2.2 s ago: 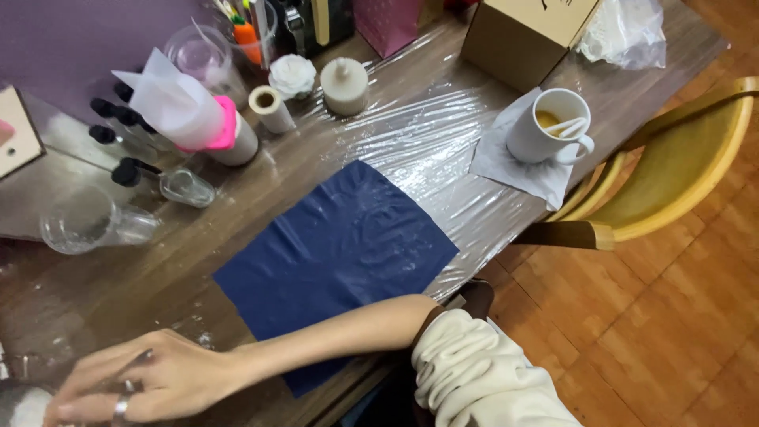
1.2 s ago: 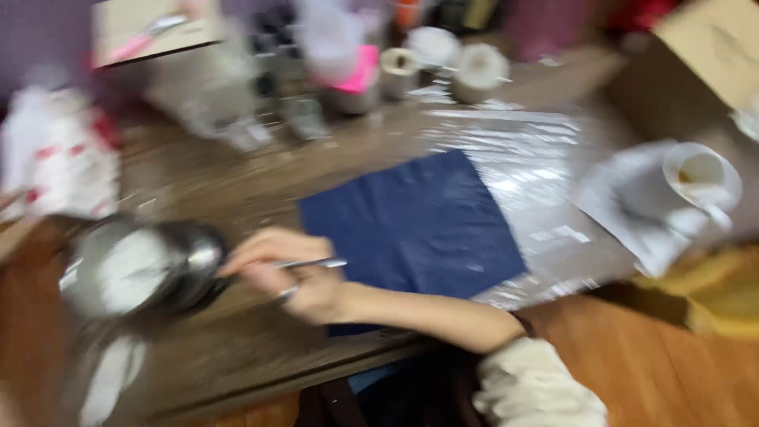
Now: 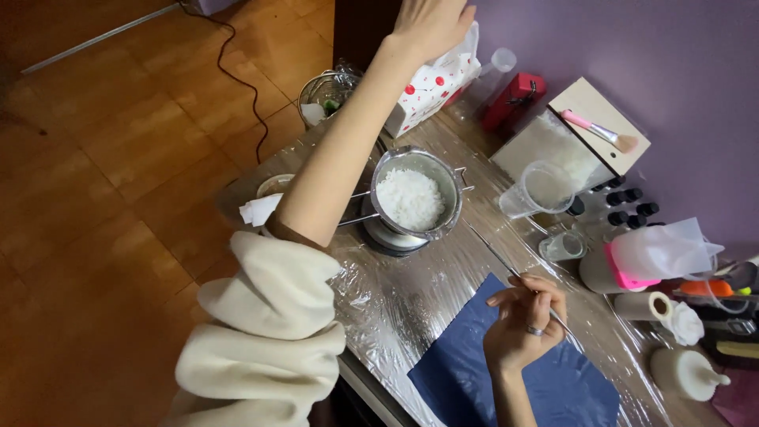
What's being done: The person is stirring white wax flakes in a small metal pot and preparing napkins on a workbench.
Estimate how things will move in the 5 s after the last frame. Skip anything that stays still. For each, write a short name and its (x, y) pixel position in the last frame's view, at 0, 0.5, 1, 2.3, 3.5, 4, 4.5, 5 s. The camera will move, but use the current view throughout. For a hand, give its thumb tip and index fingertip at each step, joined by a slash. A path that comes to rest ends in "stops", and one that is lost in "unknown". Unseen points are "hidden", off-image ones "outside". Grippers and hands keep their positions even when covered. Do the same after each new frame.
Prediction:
thin metal stirring spoon: (519, 279) (532, 283) (555, 307) (590, 352) (562, 388) stops
white paper tissue: (463, 45) (467, 40) (447, 46) (481, 194) (435, 390) (441, 353) (440, 376) (461, 409)
left hand: (468, 7)/(461, 9) (457, 22)/(454, 31) (445, 38)/(431, 46) (476, 160)/(485, 175) (427, 376)/(438, 348) (431, 367)/(418, 318) (398, 349)/(415, 338) (388, 388)/(421, 405)
right hand: (544, 295)/(524, 287) (550, 295)/(527, 287) (558, 306)/(535, 295) (624, 362)/(593, 357) (495, 419)/(514, 367) (469, 385)/(492, 340) (480, 385)/(500, 324) outside/(521, 374)

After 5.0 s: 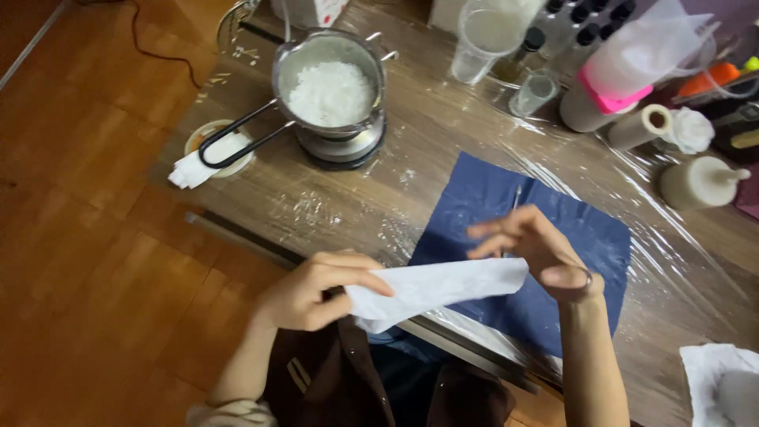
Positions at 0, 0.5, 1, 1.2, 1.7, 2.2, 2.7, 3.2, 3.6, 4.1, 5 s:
small metal pot of wax flakes: (330, 85) (330, 85) (382, 56) (438, 113) (445, 127) (443, 109) (455, 150) (444, 121) (431, 130) (416, 145) (410, 139)
white paper tissue: (433, 288) (465, 222) (457, 157) (431, 200) (430, 207) (433, 213) (443, 227) (430, 219) (433, 230) (436, 237) (425, 235)
left hand: (354, 293)/(389, 297) (304, 163)/(261, 82) (317, 138)/(309, 117) (378, 190)/(360, 137) (379, 196)/(362, 168) (373, 174)/(356, 121) (373, 209)/(365, 160) (365, 180)/(356, 115) (351, 181)/(342, 125) (333, 181)/(334, 143) (330, 181)/(325, 150)
right hand: (540, 285)/(494, 235) (499, 217)/(484, 208) (479, 159)/(465, 138) (526, 138)/(465, 95) (526, 136)/(475, 106) (500, 148)/(442, 130) (528, 142)/(482, 116) (521, 151)/(456, 124) (502, 152)/(447, 132) (485, 159)/(438, 150) (475, 165)/(437, 159)

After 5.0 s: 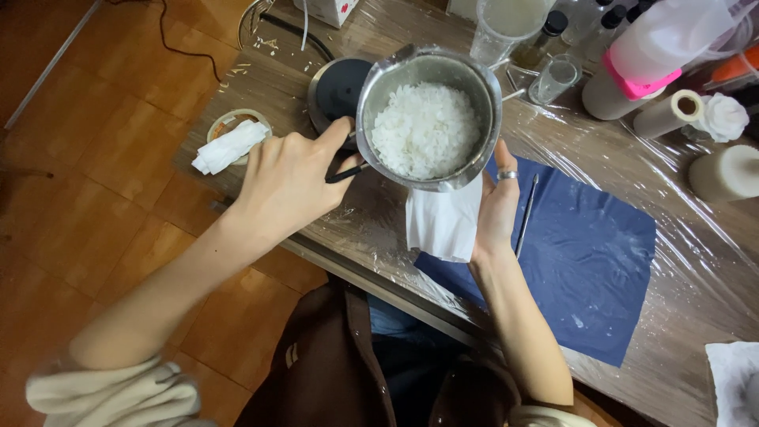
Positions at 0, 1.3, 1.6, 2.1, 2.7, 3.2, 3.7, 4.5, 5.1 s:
small metal pot of wax flakes: (428, 120) (383, 96) (446, 111) (314, 44) (288, 50) (292, 59) (293, 68) (313, 71) (282, 78)
white paper tissue: (442, 219) (475, 143) (466, 129) (452, 105) (398, 54) (401, 69) (395, 80) (408, 76) (386, 86)
left hand: (349, 162)/(345, 132) (316, 171)/(326, 134) (370, 182)/(356, 156) (266, 122)/(255, 82) (243, 136)/(226, 94) (244, 146)/(223, 107) (248, 147)/(229, 98) (263, 144)/(249, 95) (238, 156)/(221, 100)
right hand: (495, 148)/(455, 143) (514, 188)/(497, 142) (574, 179)/(491, 91) (474, 136)/(470, 115) (376, 122)/(372, 121) (381, 120)/(368, 114) (333, 146)/(362, 146) (373, 129)/(368, 131) (351, 144)/(355, 143)

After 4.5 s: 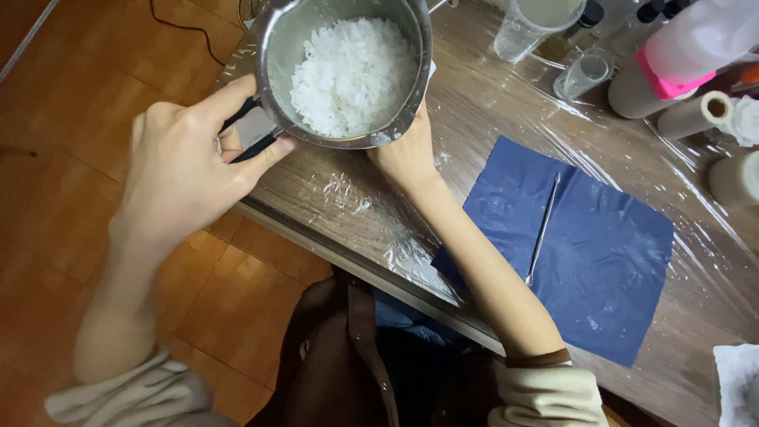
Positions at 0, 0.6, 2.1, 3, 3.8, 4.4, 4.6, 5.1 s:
small metal pot of wax flakes: (344, 65) (310, 73) (277, 70) (277, 73) (275, 71) (296, 57) (330, 63) (393, 60)
white paper tissue: (432, 69) (410, 80) (386, 82) (367, 113) (379, 92) (391, 82) (527, 34) (477, 63)
left hand: (287, 145)/(272, 90) (259, 158)/(241, 96) (229, 157)/(213, 92) (225, 162)/(209, 91) (225, 157)/(205, 90) (250, 143)/(232, 74) (279, 135)/(270, 79) (337, 137)/(329, 78)
right hand: (391, 124)/(386, 126) (370, 140)/(374, 140) (425, 126)/(390, 85) (373, 121)/(367, 121) (396, 96)/(373, 88) (390, 83)/(392, 84) (505, 72)/(511, 50) (410, 124)/(412, 80)

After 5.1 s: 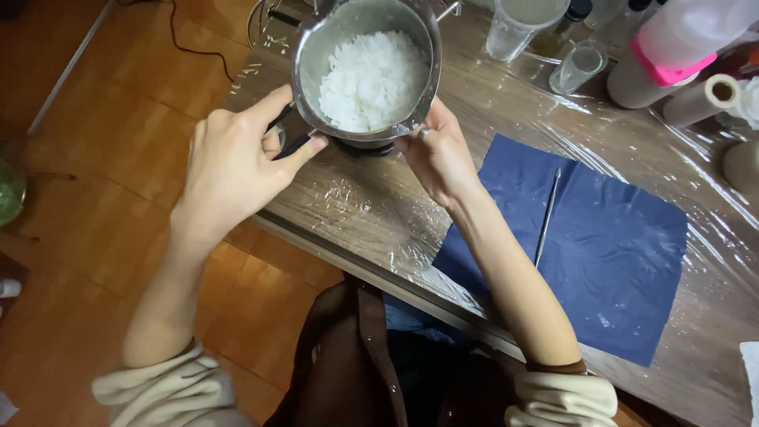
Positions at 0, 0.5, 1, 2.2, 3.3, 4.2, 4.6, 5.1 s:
small metal pot of wax flakes: (366, 69) (304, 41) (306, 62) (310, 69) (317, 80) (333, 77) (353, 70) (359, 74)
white paper tissue: (450, 67) (398, 101) (373, 138) (370, 148) (367, 161) (326, 140) (332, 136) (338, 134)
left hand: (319, 144)/(308, 90) (264, 124)/(254, 73) (262, 145)/(250, 90) (270, 154)/(249, 89) (271, 161)/(251, 96) (288, 148)/(274, 90) (309, 135)/(299, 85) (318, 130)/(308, 84)
right hand: (392, 127)/(392, 86) (423, 124)/(401, 98) (378, 124)/(374, 120) (402, 115)/(400, 111) (386, 109)/(408, 115) (438, 77)/(420, 83) (421, 81)/(416, 90) (425, 73)/(423, 75)

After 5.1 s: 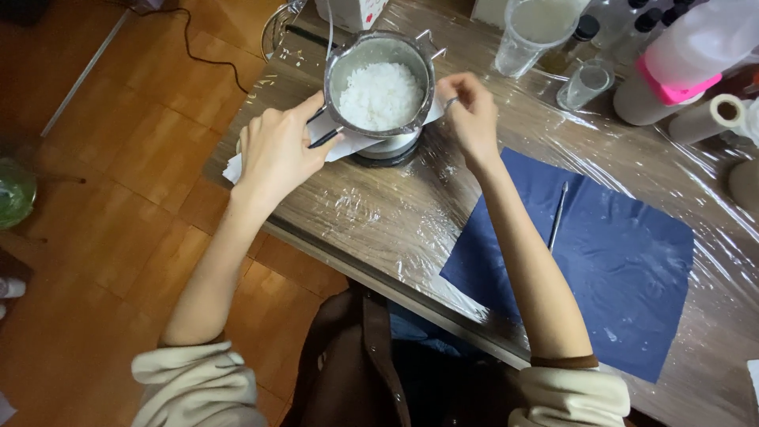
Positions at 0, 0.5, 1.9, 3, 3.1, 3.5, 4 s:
left hand: (338, 137)/(329, 94) (345, 133)/(331, 83) (304, 50)/(281, 93) (312, 53)/(290, 95) (313, 52)/(290, 96) (317, 47)/(296, 92) (326, 45)/(318, 53)
right hand: (441, 86)/(439, 88) (444, 51)/(434, 25) (430, 70)/(430, 50) (437, 79)/(435, 56) (438, 80)/(436, 57) (438, 86)/(439, 62) (439, 93)/(443, 68)

